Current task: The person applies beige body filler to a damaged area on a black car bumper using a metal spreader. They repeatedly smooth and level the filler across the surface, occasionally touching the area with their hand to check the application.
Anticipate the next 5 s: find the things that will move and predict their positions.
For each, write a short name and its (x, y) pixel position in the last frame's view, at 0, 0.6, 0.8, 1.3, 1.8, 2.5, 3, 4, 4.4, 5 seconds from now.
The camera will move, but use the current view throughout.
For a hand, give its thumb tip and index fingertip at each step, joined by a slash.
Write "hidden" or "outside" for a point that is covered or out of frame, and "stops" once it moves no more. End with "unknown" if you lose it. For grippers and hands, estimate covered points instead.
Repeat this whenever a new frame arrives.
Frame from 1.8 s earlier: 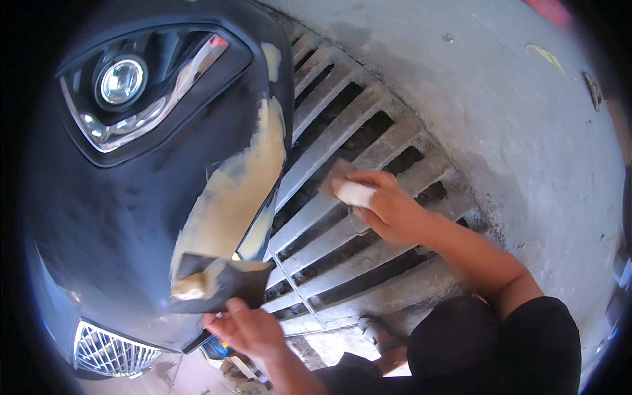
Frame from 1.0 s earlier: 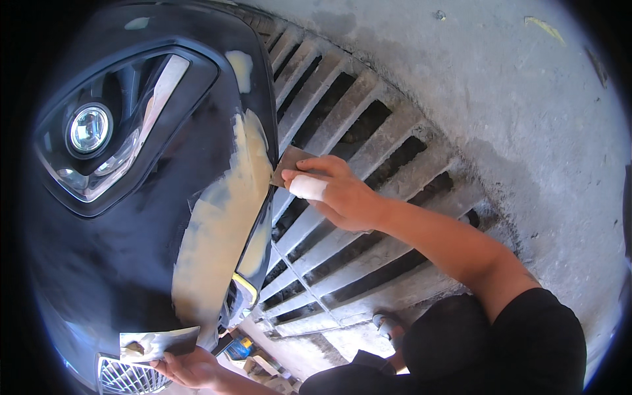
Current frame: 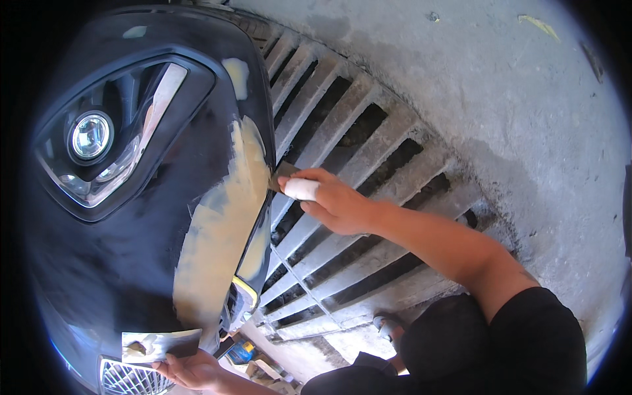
gray metal filler spreader: (287, 178) (288, 162) (277, 160) (274, 160) (277, 172) (283, 146) (289, 158) (302, 191) (301, 193) (286, 192)
right hand: (307, 203)/(286, 187) (306, 194)/(283, 174) (293, 193)/(270, 174) (291, 191)/(268, 171) (292, 201)/(267, 178) (296, 177)/(278, 158) (302, 187)/(286, 168) (286, 172)/(278, 161) (281, 174)/(275, 165) (264, 171)/(263, 158)

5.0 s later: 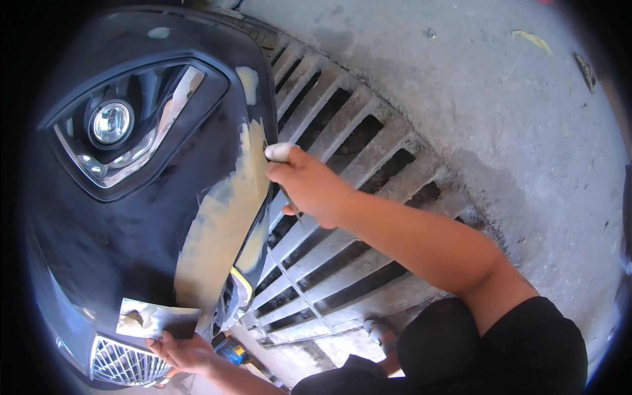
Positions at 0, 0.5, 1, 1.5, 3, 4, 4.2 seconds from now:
gray metal filler spreader: (285, 191) (280, 170) (290, 202) (284, 199) (284, 208) (287, 185) (293, 179)
shiny metal plate with beige filler: (158, 321) (159, 319) (161, 319) (173, 327) (175, 331) (180, 327) (187, 322)
left hand: (163, 338)/(148, 326) (163, 337)/(149, 326) (166, 336)/(151, 324) (178, 344)/(162, 333) (179, 347)/(163, 336) (185, 343)/(169, 330) (191, 339)/(175, 327)
right hand: (267, 169)/(266, 159) (268, 170)/(267, 159) (279, 206)/(277, 185) (297, 231)/(278, 215) (296, 238)/(282, 228) (307, 212)/(279, 208) (307, 207)/(283, 197)

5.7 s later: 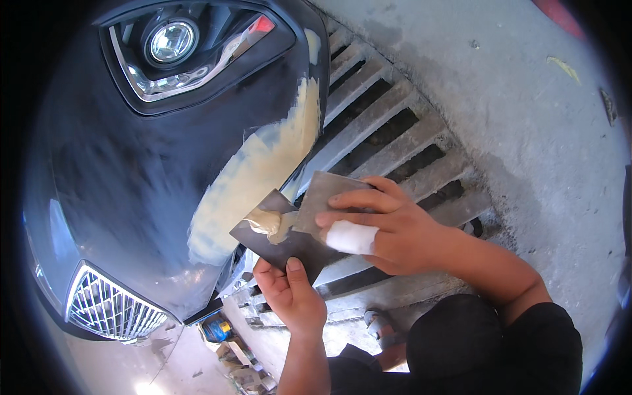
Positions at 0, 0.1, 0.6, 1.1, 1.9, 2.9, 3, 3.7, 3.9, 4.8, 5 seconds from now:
gray metal filler spreader: (338, 207) (327, 210) (370, 199) (412, 135) (486, 49) (416, 51) (395, 68) (365, 103) (340, 98) (351, 96) (321, 87)
shiny metal plate with beige filler: (286, 237) (286, 237) (250, 256) (149, 267) (125, 252) (216, 119) (233, 125) (203, 138) (195, 147) (220, 129) (223, 116)
left hand: (292, 261)/(273, 247) (296, 260)/(278, 246) (257, 281)/(234, 269) (147, 287)/(134, 271) (126, 274)/(119, 260) (204, 143)/(196, 129) (225, 142)/(217, 128) (195, 158)/(178, 145) (186, 162)/(173, 149) (216, 151)/(188, 141) (224, 141)/(195, 127)
right hand: (363, 243)/(336, 235) (351, 250)/(325, 242) (381, 210)/(362, 185) (419, 130)/(403, 104) (489, 37)/(463, 20) (416, 39)/(398, 27) (402, 56)/(382, 41) (355, 116)/(347, 93) (335, 104)/(333, 90) (356, 121)/(344, 93) (339, 135)/(308, 100)

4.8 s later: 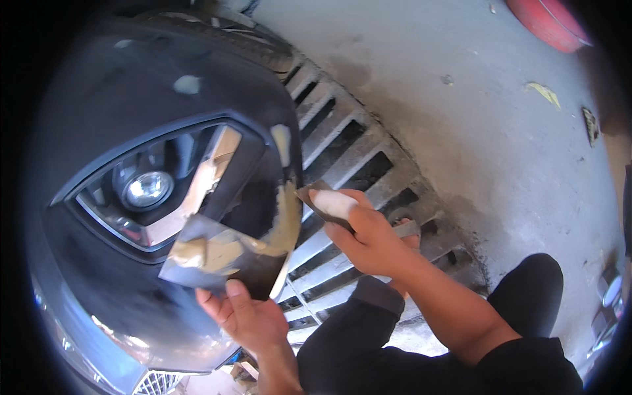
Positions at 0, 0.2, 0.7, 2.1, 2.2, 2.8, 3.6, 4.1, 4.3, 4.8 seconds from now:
gray metal filler spreader: (326, 205) (300, 222) (315, 149) (300, 129) (303, 135) (309, 151) (313, 179) (308, 209) (315, 229) (305, 135)
shiny metal plate with beige filler: (223, 259) (224, 255) (214, 275) (229, 273) (230, 273) (230, 271) (231, 271) (235, 259) (243, 253) (233, 268)
left hand: (229, 284)/(200, 271) (235, 283)/(204, 265) (221, 297)/(190, 279) (233, 294)/(200, 273) (233, 295)/(200, 273) (235, 295)/(203, 271) (236, 293)/(205, 270) (238, 284)/(211, 260) (241, 276)/(218, 251) (235, 290)/(210, 270)
right hand: (332, 231)/(320, 203) (321, 262)/(292, 244) (318, 163)/(304, 137) (309, 145)/(292, 123) (308, 146)/(290, 125) (315, 160)/(297, 140) (318, 189)/(301, 165) (314, 219)/(297, 196) (325, 256)/(301, 224) (306, 145)/(293, 120)

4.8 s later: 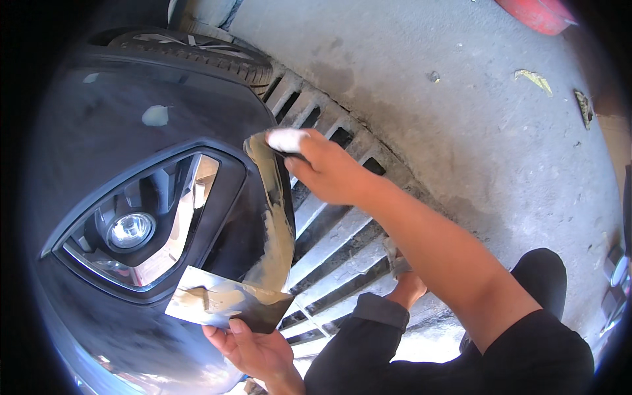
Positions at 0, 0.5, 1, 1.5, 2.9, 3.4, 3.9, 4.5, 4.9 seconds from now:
gray metal filler spreader: (287, 153) (296, 179) (292, 165) (284, 142) (296, 211) (285, 200) (290, 191) (317, 287) (289, 154)
right hand: (290, 164)/(273, 138) (301, 190)/(282, 168) (300, 175)/(295, 166) (292, 154)/(279, 137) (295, 216)/(282, 190) (287, 211)/(279, 193) (288, 202)/(283, 181) (334, 308)/(304, 290) (302, 182)/(277, 170)

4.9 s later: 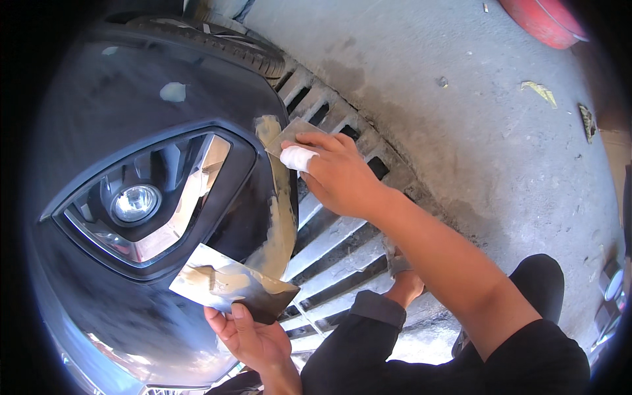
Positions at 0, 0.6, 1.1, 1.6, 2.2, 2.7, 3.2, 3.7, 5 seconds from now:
gray metal filler spreader: (299, 143) (311, 259) (316, 167) (318, 165) (316, 164) (315, 155) (293, 136) (295, 143) (308, 185)
right hand: (310, 171)/(286, 158) (336, 285)/(301, 264) (322, 204)/(305, 204) (324, 195)/(299, 193) (322, 187)/(293, 186) (324, 181)/(294, 179) (315, 170)/(288, 156) (311, 180)/(289, 158) (315, 201)/(301, 176)

